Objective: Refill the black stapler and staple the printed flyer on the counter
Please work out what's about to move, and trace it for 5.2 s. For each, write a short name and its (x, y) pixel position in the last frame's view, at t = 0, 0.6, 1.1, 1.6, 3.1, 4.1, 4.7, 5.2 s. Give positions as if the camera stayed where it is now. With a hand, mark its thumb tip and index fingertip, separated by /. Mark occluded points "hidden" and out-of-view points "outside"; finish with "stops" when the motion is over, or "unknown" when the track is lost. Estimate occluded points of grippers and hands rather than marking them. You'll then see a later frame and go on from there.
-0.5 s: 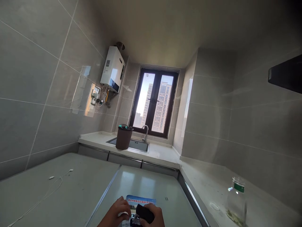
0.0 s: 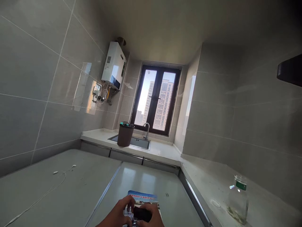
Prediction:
black stapler: (141, 215) (154, 197) (155, 197) (155, 198) (163, 195) (155, 202) (154, 206) (152, 208)
printed flyer: (143, 203) (143, 203) (141, 218) (142, 223) (137, 204) (136, 202) (133, 202) (133, 202)
left hand: (132, 224)/(131, 211) (128, 200)/(128, 197) (125, 215)/(133, 205) (128, 218)/(134, 202) (126, 196)/(128, 185) (125, 194)/(126, 183) (123, 195)/(126, 183) (122, 196)/(126, 184)
right hand: (138, 222)/(142, 207) (152, 196)/(155, 193) (154, 196)/(156, 194) (153, 197)/(155, 196) (162, 194)/(165, 192) (159, 205)/(156, 193) (156, 210)/(152, 201) (154, 213)/(150, 204)

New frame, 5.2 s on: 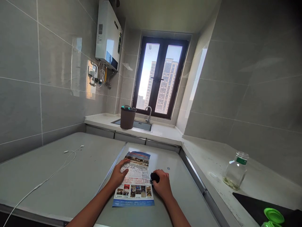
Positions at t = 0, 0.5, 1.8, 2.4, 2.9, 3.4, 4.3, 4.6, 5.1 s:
right hand: (157, 181)/(152, 176) (155, 183)/(151, 178) (150, 176)/(148, 177) stops

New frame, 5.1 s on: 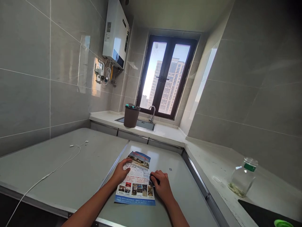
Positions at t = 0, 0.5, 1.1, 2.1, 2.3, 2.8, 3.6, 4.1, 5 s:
black stapler: (154, 181) (153, 181) (153, 181) (156, 180) (158, 179) (167, 175) (149, 180) (125, 176) (125, 176)
printed flyer: (137, 178) (136, 179) (136, 179) (136, 180) (135, 178) (138, 181) (149, 191) (116, 181) (116, 181)
left hand: (128, 169)/(132, 160) (128, 169)/(132, 160) (128, 170)/(132, 161) (128, 171)/(131, 161) (127, 171)/(131, 161) (128, 178)/(134, 166) (124, 170)/(126, 164) (128, 163)/(123, 170) (128, 166)/(122, 169)
right hand: (152, 176)/(149, 175) (151, 177)/(148, 177) (151, 178)/(148, 179) (149, 181)/(148, 183) (149, 182)/(147, 182) (171, 182)/(168, 173) (154, 187)/(152, 176) unknown

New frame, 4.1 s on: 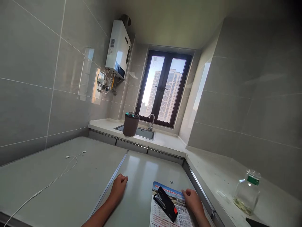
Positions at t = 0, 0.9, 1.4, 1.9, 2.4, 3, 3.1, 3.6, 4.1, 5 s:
black stapler: (166, 204) (166, 204) (166, 204) (166, 204) (166, 204) (166, 204) (166, 204) (166, 204) (166, 204) (126, 188)
left hand: (128, 176)/(123, 183) (128, 179)/(122, 183) (127, 174)/(126, 181) (106, 173)/(107, 180) (107, 173)/(107, 181) (107, 174)/(108, 181) (107, 173)/(108, 180) (107, 174)/(108, 180) (108, 174)/(107, 180) (117, 192)/(124, 177)

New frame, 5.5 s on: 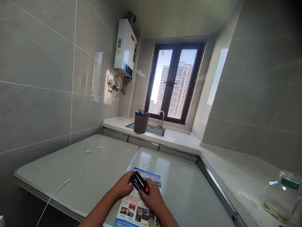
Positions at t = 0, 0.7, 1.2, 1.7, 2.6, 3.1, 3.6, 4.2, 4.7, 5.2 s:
black stapler: (140, 183) (140, 183) (140, 183) (139, 183) (143, 184) (147, 185) (160, 181) (159, 185) stops
printed flyer: (139, 200) (139, 199) (139, 200) (139, 200) (143, 200) (148, 199) (153, 198) (159, 204) stops
left hand: (130, 186)/(136, 172) (130, 186)/(136, 172) (130, 186)/(136, 172) (131, 186)/(137, 173) (131, 186)/(137, 175) (135, 188)/(139, 180) (139, 193)/(144, 185) (146, 191)/(148, 182) (147, 192)/(150, 186) (148, 190)/(151, 184)
right hand: (143, 190)/(142, 186) (142, 191)/(143, 187) (142, 191)/(142, 186) (142, 191)/(143, 189) (145, 192)/(145, 188) (149, 192)/(149, 190) (163, 185)/(162, 181) (162, 190)/(161, 181) (169, 177)/(167, 183) (172, 182)/(174, 191)

